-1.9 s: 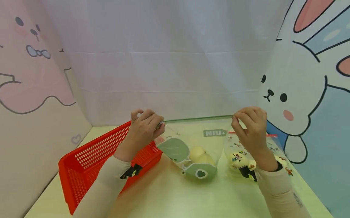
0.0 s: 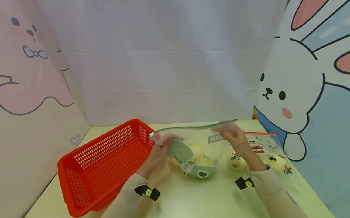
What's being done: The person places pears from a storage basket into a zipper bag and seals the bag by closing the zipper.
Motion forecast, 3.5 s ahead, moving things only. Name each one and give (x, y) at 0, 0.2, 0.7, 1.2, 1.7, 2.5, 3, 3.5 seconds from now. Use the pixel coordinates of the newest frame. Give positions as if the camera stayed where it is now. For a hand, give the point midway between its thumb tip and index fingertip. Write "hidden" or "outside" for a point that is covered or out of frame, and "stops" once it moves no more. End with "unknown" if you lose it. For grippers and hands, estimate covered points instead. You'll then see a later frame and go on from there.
left hand: (176, 140) (177, 138) (177, 129) (176, 121) (174, 118) (173, 121) (172, 121) (174, 117)
right hand: (219, 127) (218, 131) (218, 123) (212, 116) (209, 114) (209, 121) (211, 121) (216, 118)

